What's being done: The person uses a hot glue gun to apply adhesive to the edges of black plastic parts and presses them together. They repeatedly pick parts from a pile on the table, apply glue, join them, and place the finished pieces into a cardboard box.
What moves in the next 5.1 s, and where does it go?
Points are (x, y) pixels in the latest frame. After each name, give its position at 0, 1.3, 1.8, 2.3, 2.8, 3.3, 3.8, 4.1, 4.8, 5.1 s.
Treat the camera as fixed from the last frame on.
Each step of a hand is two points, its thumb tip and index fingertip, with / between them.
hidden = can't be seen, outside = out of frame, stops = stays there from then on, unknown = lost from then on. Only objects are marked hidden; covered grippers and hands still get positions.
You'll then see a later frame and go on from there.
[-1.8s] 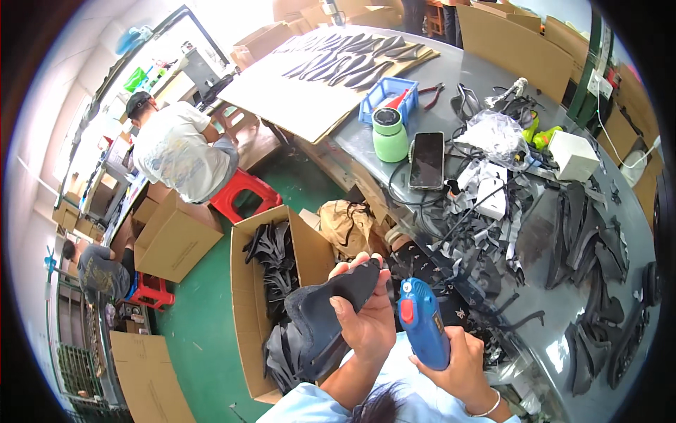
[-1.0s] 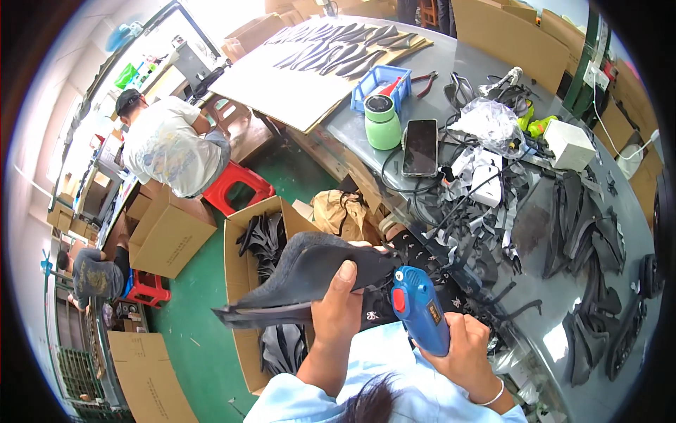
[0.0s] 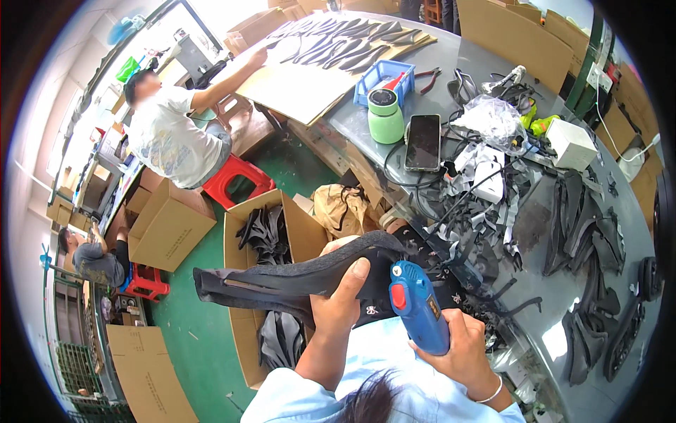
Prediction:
blue handheld power tool with red button: (420, 308) (420, 315) (410, 309) (424, 307) (422, 310) (417, 321) (410, 320) (405, 316) (412, 309) (412, 309)
black forked saddle-shaped piece: (312, 277) (359, 270) (347, 266) (323, 289) (304, 290) (283, 251) (294, 254) (314, 252) (329, 264) (332, 275)
left hand: (365, 264)/(357, 238) (414, 298)/(418, 281) (365, 262)/(396, 229) (356, 265)/(355, 234) (372, 281)/(381, 259) (360, 286)/(370, 273) (371, 290)/(385, 272) (381, 289)/(394, 267) (337, 256)/(326, 234) (349, 268)/(334, 243)
right hand: (413, 347)/(439, 321) (406, 357)/(435, 326) (404, 351)/(426, 319) (415, 348)/(443, 318) (418, 348)/(443, 321) (429, 348)/(441, 330) (422, 351)/(434, 330) (413, 347)/(426, 326) (408, 346)/(431, 318) (404, 349)/(430, 320)

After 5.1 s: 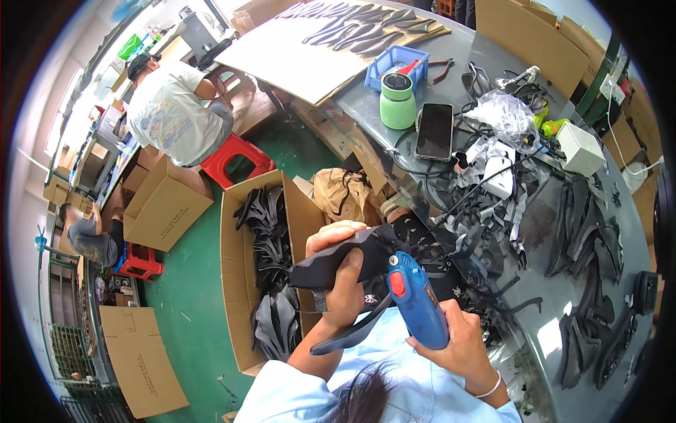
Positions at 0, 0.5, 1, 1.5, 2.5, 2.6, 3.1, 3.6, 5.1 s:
blue handheld power tool with red button: (417, 301) (417, 298) (408, 306) (439, 266) (425, 290) (424, 291) (428, 295) (421, 302) (478, 299)
black forked saddle-shaped piece: (340, 262) (342, 265) (360, 263) (372, 326) (336, 271) (339, 271) (322, 244) (313, 241) hidden
left hand: (359, 256)/(344, 228) (365, 258)/(360, 233) (380, 278)/(389, 247) (411, 326)/(428, 291) (347, 271)/(348, 240) (353, 275)/(352, 244) (334, 257)/(351, 229) (352, 264)/(365, 240) (513, 213)/(510, 216)
right hand: (407, 343)/(435, 314) (419, 331)/(437, 311) (413, 340)/(432, 320) (417, 313)/(446, 280) (408, 331)/(444, 303) (406, 333)/(442, 305) (428, 329)/(449, 306) (425, 331)/(442, 312) (453, 326)/(483, 311)

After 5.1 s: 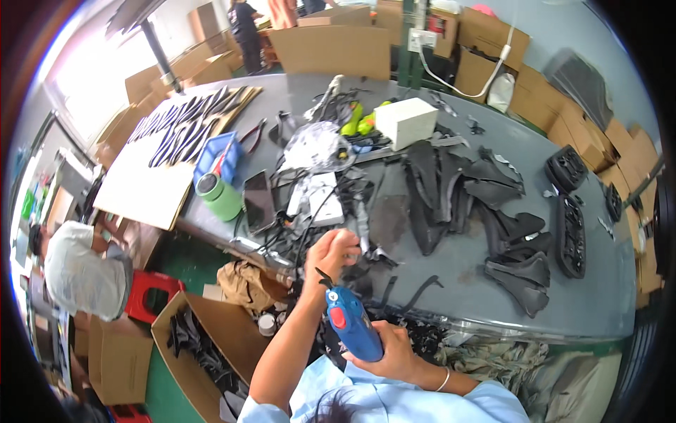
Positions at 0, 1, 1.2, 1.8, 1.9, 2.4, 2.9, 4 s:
blue handheld power tool with red button: (353, 325) (383, 270) (355, 275) (350, 270) (345, 282) (305, 353) (302, 352) (302, 281)
black forked saddle-shaped piece: (426, 199) (312, 309) (317, 324) (285, 340) (265, 332) (239, 320) (251, 315) (250, 351)
left hand: (346, 234)/(351, 234) (348, 318)/(360, 313) (315, 356)/(291, 339) (259, 337)/(259, 332) (246, 335)/(246, 324) (243, 349)/(224, 333) (259, 352)/(234, 331) (259, 359)/(287, 318)
right hand: (345, 357)/(365, 331) (354, 306)/(386, 287) (342, 318)/(361, 291) (335, 317)/(355, 289) (330, 332)/(352, 303) (321, 380)/(324, 353) (320, 381)/(322, 353) (296, 337)/(308, 301)

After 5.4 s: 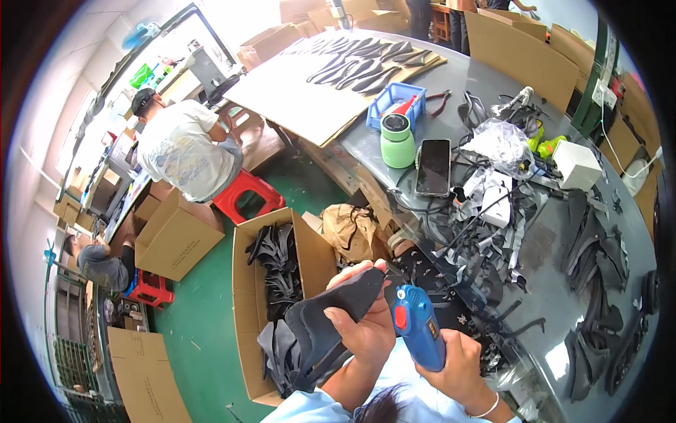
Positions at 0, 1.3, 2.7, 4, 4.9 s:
black forked saddle-shaped piece: (322, 323) (317, 305) (343, 269) (360, 290) (327, 328)
left hand: (322, 314)/(345, 272) (351, 301)/(350, 272) (386, 305)/(394, 289) (382, 319)/(404, 283) (367, 301)/(367, 279)

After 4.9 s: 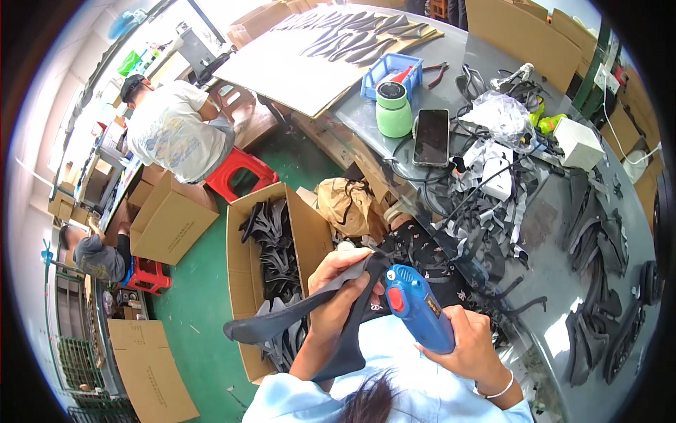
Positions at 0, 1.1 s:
blue handheld power tool with red button: (419, 309) (410, 322)
black forked saddle-shaped piece: (322, 307) (291, 264)
left hand: (363, 276)/(363, 252) (364, 297)/(383, 281)

